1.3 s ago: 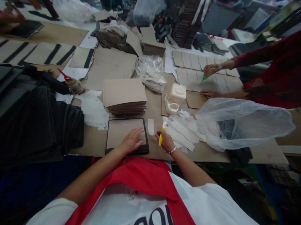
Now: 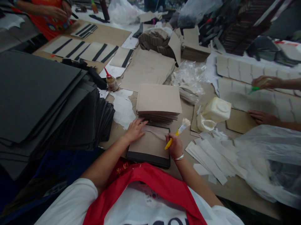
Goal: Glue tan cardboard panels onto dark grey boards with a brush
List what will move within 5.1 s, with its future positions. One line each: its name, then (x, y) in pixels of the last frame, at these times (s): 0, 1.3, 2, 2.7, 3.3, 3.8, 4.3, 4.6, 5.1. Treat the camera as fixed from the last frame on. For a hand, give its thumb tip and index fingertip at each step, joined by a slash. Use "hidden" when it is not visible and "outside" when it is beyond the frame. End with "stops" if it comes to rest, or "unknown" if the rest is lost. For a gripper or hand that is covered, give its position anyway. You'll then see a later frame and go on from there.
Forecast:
yellow-handled glue brush: (176, 134) (178, 130) (180, 139) (188, 155) (171, 153) (187, 158) (195, 155) (178, 147) (179, 102)
dark grey board: (33, 91) (33, 91) (33, 91) (33, 91) (33, 87) outside (156, 146) (151, 146) (153, 148)
left hand: (144, 132)/(147, 123) (139, 126)/(138, 121) (171, 148)/(171, 135) (48, 189)/(42, 187) outside unknown
right hand: (167, 137)/(168, 135) (169, 130)/(173, 127) (173, 139)/(173, 136) (177, 152)/(179, 146) (157, 156)/(160, 151) (168, 157)/(175, 151) (186, 152)/(188, 148) (169, 150)/(170, 144) (182, 99)/(176, 101)

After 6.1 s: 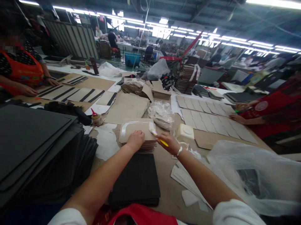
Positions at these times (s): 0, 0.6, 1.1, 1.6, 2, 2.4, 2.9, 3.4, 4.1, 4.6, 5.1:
yellow-handled glue brush: (158, 136) (167, 150) (166, 163) (163, 171) (161, 168) (162, 168) (161, 168) (160, 167) (149, 161) (153, 158) (188, 184)
tan cardboard panel: (137, 130) (130, 134) (132, 157) (134, 178) (134, 172) (135, 171) (135, 171) (134, 171) (136, 173) stops
left hand: (144, 140)/(143, 137) (126, 150)/(122, 145) (125, 173)/(121, 165) (113, 185)/(113, 190) (115, 177)/(114, 182) (116, 177)/(114, 183) (117, 177)/(115, 183) (116, 176)/(115, 181) (126, 179)/(130, 172) (128, 182)/(129, 172) (130, 182)/(129, 173)
right hand: (157, 140)/(155, 137) (158, 151)/(160, 149) (156, 165)/(161, 162) (156, 176)/(158, 175) (153, 172)/(155, 171) (153, 172)/(155, 171) (154, 172)/(155, 170) (153, 171)/(154, 168) (149, 158)/(147, 158) (150, 157)/(150, 157) (182, 182)/(181, 177)

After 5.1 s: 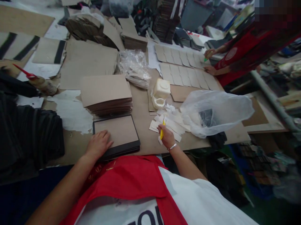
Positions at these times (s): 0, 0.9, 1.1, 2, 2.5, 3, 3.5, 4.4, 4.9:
yellow-handled glue brush: (162, 129) (135, 117) (154, 119) (153, 126) (140, 120) (133, 112) (132, 111) (141, 116) (141, 117)
white paper strip: hidden hidden hidden (145, 124) (117, 129) (110, 120) (110, 121) (112, 122) (112, 122)
left hand: (111, 141)/(109, 135) (111, 142)/(112, 135) (111, 142)/(112, 136) (135, 132)/(130, 125) (105, 129)/(105, 134) (97, 124)/(97, 130) (96, 124)/(96, 129) (116, 132)/(115, 127) (116, 135)/(116, 130)
right hand: (157, 129)/(157, 126) (132, 115)/(131, 117) (154, 116)/(152, 117) (149, 128)/(148, 125) (133, 124)/(136, 120) (127, 115)/(129, 112) (125, 115)/(128, 111) (133, 121)/(138, 116) (136, 121)/(137, 115)

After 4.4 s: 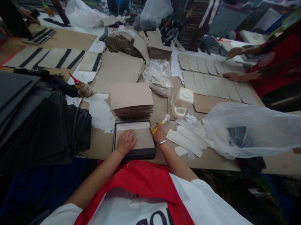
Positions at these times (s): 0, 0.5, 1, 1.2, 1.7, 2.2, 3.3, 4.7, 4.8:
yellow-handled glue brush: (160, 124) (160, 125) (166, 123) (158, 124) (163, 131) (172, 140) (169, 123) (158, 142) (163, 134)
dark grey board: (9, 88) (9, 88) (9, 88) outside (62, 126) (119, 142) (133, 141) stops
left hand: (135, 137)/(135, 132) (135, 140)/(135, 134) (60, 181)/(53, 179) outside unknown
right hand: (152, 128)/(157, 123) (155, 129)/(156, 123) (159, 126)/(161, 118) (141, 133)/(144, 125) (151, 136)/(155, 131) (166, 142)/(166, 137) (168, 123)/(164, 119) (155, 139)/(156, 143) (159, 132)/(159, 135)

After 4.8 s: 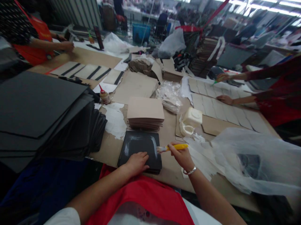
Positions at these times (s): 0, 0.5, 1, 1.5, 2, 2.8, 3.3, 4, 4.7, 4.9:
yellow-handled glue brush: (173, 148) (141, 101) (172, 95) (182, 129) (174, 128) (166, 146) (166, 144) (163, 143) (161, 141) (169, 151)
tan cardboard panel: (145, 108) (145, 108) (145, 108) (150, 107) (146, 109) (141, 148) (141, 146) (140, 146) (139, 146) (141, 147)
left hand: (147, 165)/(148, 158) (154, 126)/(152, 115) (153, 121)/(153, 117) (152, 119)/(150, 114) (137, 117)/(135, 114) (124, 148)/(123, 151) (124, 146)/(123, 149) (125, 146)/(123, 149) (127, 149)/(134, 148) (130, 150)/(133, 147)
right hand: (170, 145)/(169, 148) (135, 99)/(138, 102) (166, 94)/(165, 97) (179, 131)/(176, 127) (167, 128)/(168, 126) (159, 148)/(161, 146) (158, 146)/(160, 144) (158, 146)/(160, 144) (159, 148)/(158, 143) (165, 155)/(164, 150)

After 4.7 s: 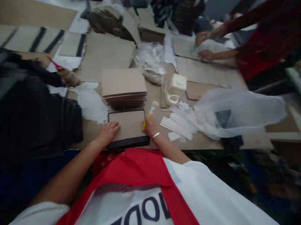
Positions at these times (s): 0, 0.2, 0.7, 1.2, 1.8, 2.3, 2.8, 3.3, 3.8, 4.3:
yellow-handled glue brush: (150, 116) (158, 123) (181, 129) (178, 128) (177, 130) (145, 121) (140, 106) (131, 105) (121, 110) (144, 108)
white paper strip: hidden (182, 129) (182, 129) (178, 127) (179, 126) (131, 125) (121, 119) (115, 118) (110, 118) (115, 118)
left hand: (115, 130)/(122, 128) (119, 131)/(122, 127) (129, 134)/(129, 129) (132, 134)/(133, 129) (139, 136)/(141, 130) (129, 127)/(133, 126) (116, 124)/(117, 124) (115, 126)/(117, 125) (114, 126)/(117, 125) (113, 127)/(116, 125)
right hand: (147, 122)/(146, 118) (154, 127)/(153, 123) (179, 132)/(176, 129) (174, 132)/(172, 129) (172, 130)/(171, 129) (141, 129)/(140, 126) (140, 103)/(139, 105) (127, 102)/(129, 105) (117, 107)/(120, 110) (140, 106)/(142, 108)

